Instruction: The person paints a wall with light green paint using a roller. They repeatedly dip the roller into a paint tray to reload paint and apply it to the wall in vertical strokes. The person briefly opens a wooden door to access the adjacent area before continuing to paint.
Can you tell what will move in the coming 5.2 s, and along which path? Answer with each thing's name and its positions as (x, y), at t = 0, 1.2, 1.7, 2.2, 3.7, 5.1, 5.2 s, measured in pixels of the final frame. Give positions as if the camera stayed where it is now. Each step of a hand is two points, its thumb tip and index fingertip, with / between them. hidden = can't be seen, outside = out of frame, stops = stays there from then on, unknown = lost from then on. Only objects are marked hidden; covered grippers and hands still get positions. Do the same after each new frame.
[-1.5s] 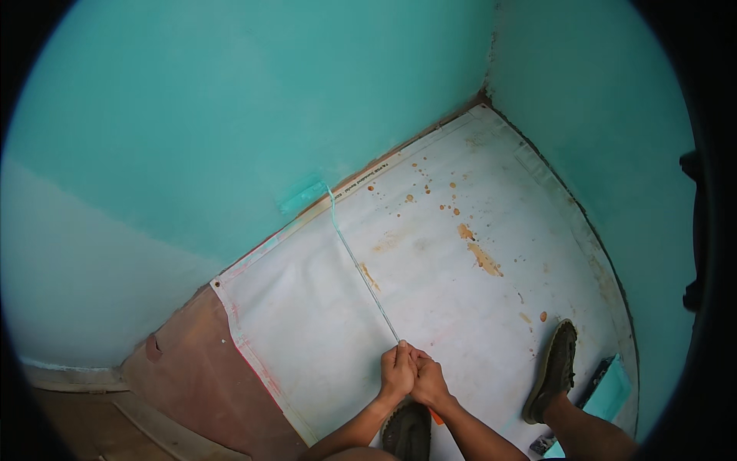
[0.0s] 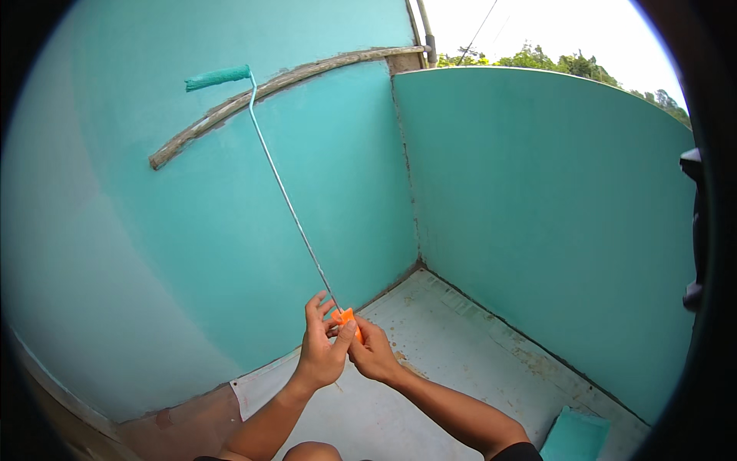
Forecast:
long paint roller with orange handle: (289, 205) (287, 153) (270, 158) (342, 172) (340, 227) (515, 350) (564, 385)
left hand: (349, 321)/(333, 298) (420, 416)/(415, 405) (435, 432)/(420, 416) (438, 446)/(428, 425) outside/(459, 451) outside outside
right hand: (342, 327)/(343, 333) (316, 310)/(327, 309) (334, 304)/(346, 303) (320, 304)/(328, 304) (384, 313)/(390, 314) (554, 447)/(558, 442) outside

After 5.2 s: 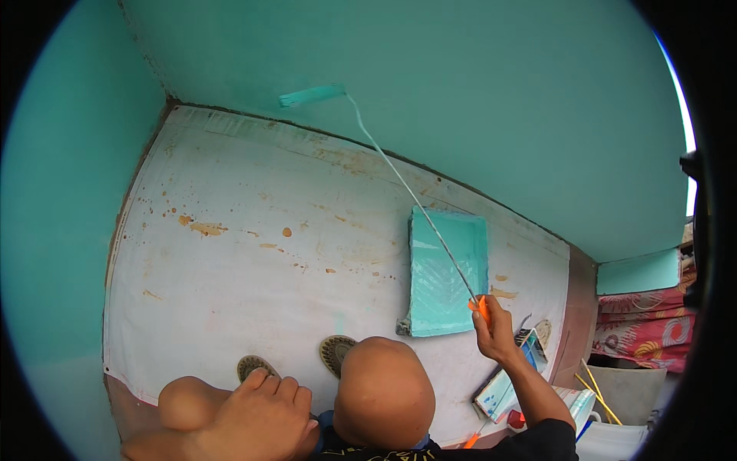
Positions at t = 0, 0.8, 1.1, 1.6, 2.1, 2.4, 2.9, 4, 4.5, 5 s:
long paint roller with orange handle: (403, 184) (480, 318) (483, 326) (476, 320) (466, 319) (469, 329) (469, 325) (472, 336) (469, 331) (476, 331)
left hand: (314, 428)/(296, 404) (290, 422)/(273, 400) (290, 423)/(272, 401) (289, 408)/(278, 392) (279, 409)/(272, 391) (278, 406)/(271, 387) (277, 410)/(270, 388) (281, 412)/(275, 390) (283, 417)/(276, 395) (282, 421)/(278, 397)
right hand: (472, 313)/(472, 304) (498, 396)/(501, 380) (503, 405)/(505, 390) (497, 398)/(498, 384) (478, 406)/(482, 387) (481, 410)/(484, 389) (483, 403)/(487, 386) (487, 417)/(490, 405) (488, 413)/(491, 400) (494, 414)/(497, 399)

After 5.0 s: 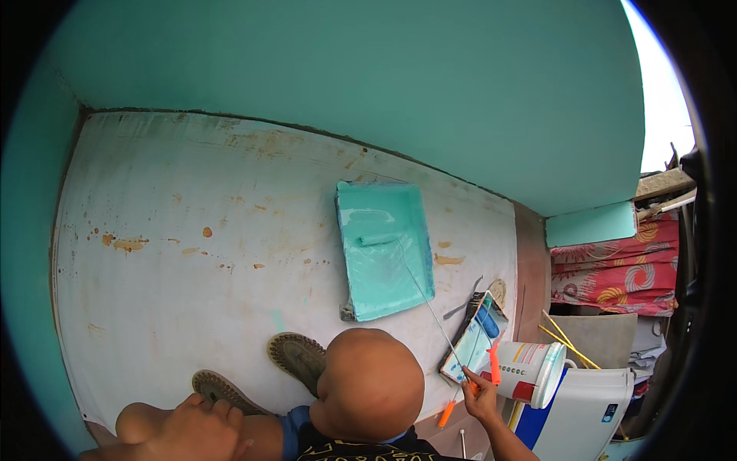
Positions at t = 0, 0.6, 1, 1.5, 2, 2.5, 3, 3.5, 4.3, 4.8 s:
long paint roller with orange handle: (427, 303) (428, 321) (425, 321) (385, 246) hidden hidden hidden hidden hidden hidden
left hand: (245, 442)/(233, 418) (247, 445)/(228, 422) (247, 439)/(225, 418) (233, 380)/(227, 375) outside unknown
right hand: (464, 384)/(464, 369) (460, 398)/(461, 384) (439, 397)/(434, 412) (424, 361)/(427, 378) (437, 288)/(465, 322) unknown

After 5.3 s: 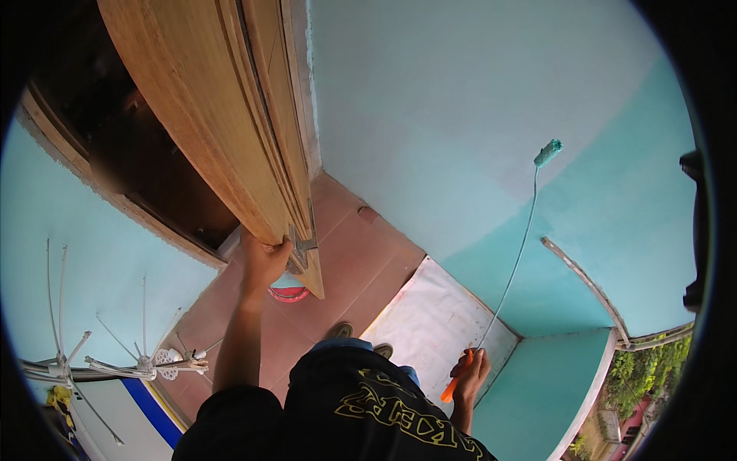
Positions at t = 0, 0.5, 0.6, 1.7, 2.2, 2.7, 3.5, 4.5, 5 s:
long paint roller with orange handle: (517, 265) (505, 267) (503, 262) (530, 239) (519, 230) (526, 226) (524, 249) (510, 202) (507, 205)
wooden door with metal handle: (236, 133) (220, 99) (198, 73) (256, 154) (263, 125) (266, 133) (246, 105) outside outside
left hand: (288, 239)/(270, 213) (287, 247)/(269, 233) (274, 246)/(258, 232) (297, 242)/(279, 220) (308, 240)/(287, 223) (321, 248)/(291, 215) (303, 257)/(275, 225) (435, 303)/(440, 297) (451, 313)/(455, 306)
right hand: (482, 348)/(466, 356) (470, 342)/(456, 350) (467, 339)/(454, 348) (510, 314)/(496, 325) (508, 314)/(492, 324) (514, 307)/(496, 320) (501, 337)/(482, 347) (445, 308)/(470, 301) (443, 317)/(463, 318)

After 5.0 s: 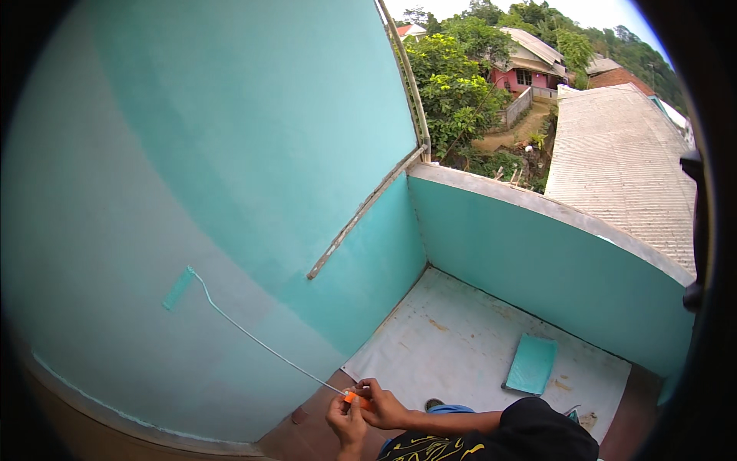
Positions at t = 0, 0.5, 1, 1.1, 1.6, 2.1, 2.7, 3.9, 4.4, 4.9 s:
long paint roller with orange handle: (260, 342) (272, 324) (263, 334) (261, 337) (273, 324) (272, 343) (266, 356) (271, 298) (237, 268) (224, 258)
left hand: (355, 398)/(350, 392) (352, 390)/(357, 394) (350, 393)/(358, 396) (350, 394)/(358, 397) (351, 390)/(349, 387) (350, 403)/(347, 398) (349, 404)/(346, 398) (341, 354)/(348, 354) (304, 333)/(309, 335) (285, 326)/(292, 329)
right hand: (355, 408)/(360, 389) (368, 410)/(365, 413) (370, 411)/(368, 414) (370, 413)/(368, 415) (364, 411)/(363, 412) (362, 425)/(359, 421) (363, 423)/(361, 418) (359, 373)/(354, 373) (318, 360)/(313, 353) (300, 352)/(295, 345)

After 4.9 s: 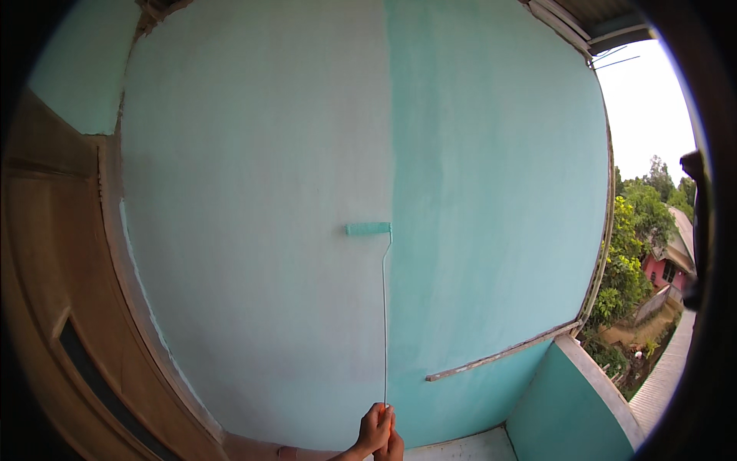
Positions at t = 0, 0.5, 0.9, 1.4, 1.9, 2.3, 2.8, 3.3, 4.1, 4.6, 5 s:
long paint roller with orange handle: (385, 317) (388, 272) (396, 175) (385, 23) outside (386, 29) (403, 186) (392, 329) (375, 437) (383, 387) (396, 310)
left hand: (390, 408)/(390, 413) (394, 357)/(397, 365) (382, 292)/(382, 298) (319, 447)/(319, 455) (295, 449)/(296, 459) (299, 412)/(297, 416) (413, 253)/(417, 265) (400, 397)/(400, 414) outside (388, 454)/outside (383, 404)/(391, 409)
right hand: (380, 435)/(378, 424) (383, 396)/(390, 384) (401, 303)/(414, 266) (417, 86)/(422, 62) (404, 15)/(402, 12) (414, 96)/(419, 65) (409, 315)/(419, 281) (384, 442)/(389, 432) outside outside (377, 435)/(390, 414)

